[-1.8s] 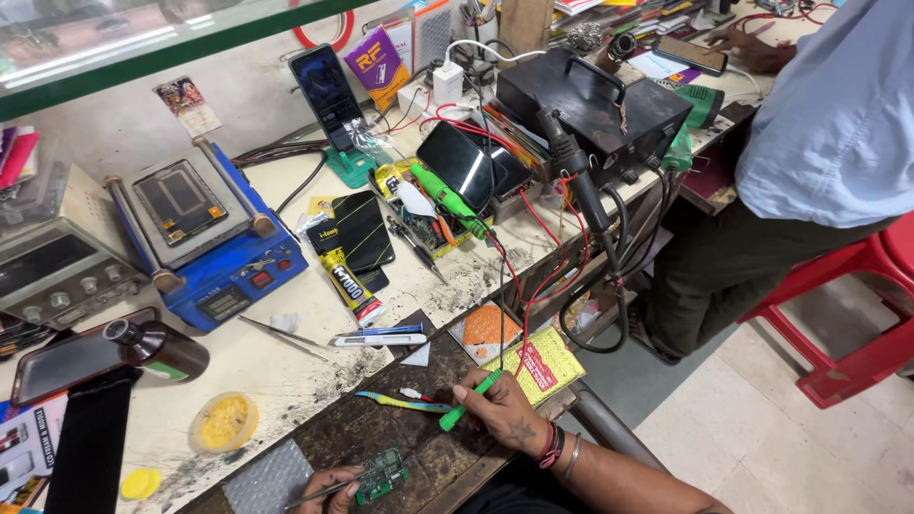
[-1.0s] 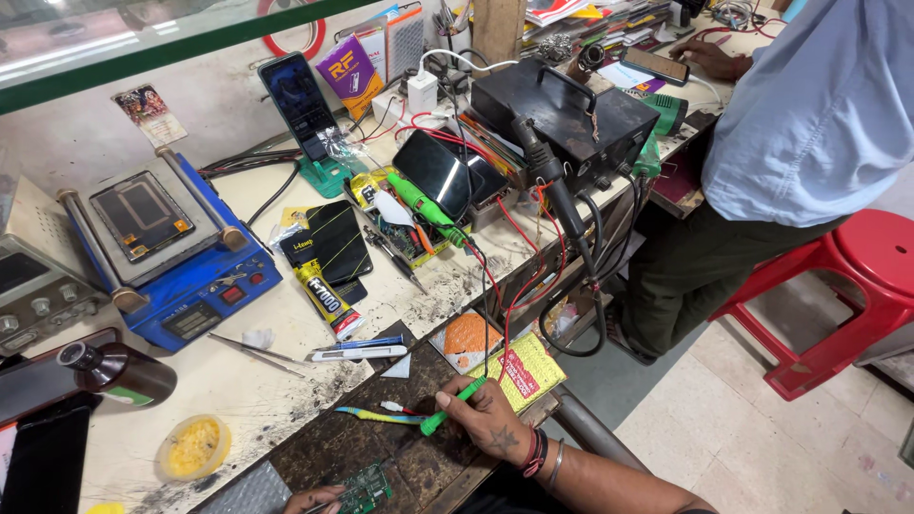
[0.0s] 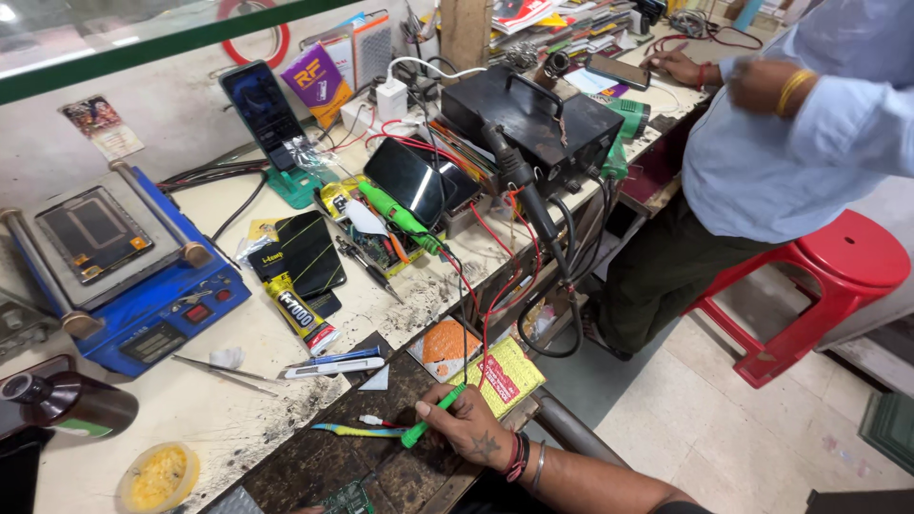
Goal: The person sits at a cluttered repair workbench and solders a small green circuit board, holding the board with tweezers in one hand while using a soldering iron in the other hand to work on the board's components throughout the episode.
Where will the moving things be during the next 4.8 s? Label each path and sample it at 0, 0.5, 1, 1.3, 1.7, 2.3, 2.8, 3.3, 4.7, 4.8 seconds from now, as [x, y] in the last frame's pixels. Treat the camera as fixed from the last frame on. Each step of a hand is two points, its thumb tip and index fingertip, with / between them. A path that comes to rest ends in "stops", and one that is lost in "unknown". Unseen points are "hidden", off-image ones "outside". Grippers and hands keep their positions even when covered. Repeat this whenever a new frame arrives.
left hand: [356, 478]/[357, 471] outside/[309, 512] outside outside outside outside outside outside outside outside

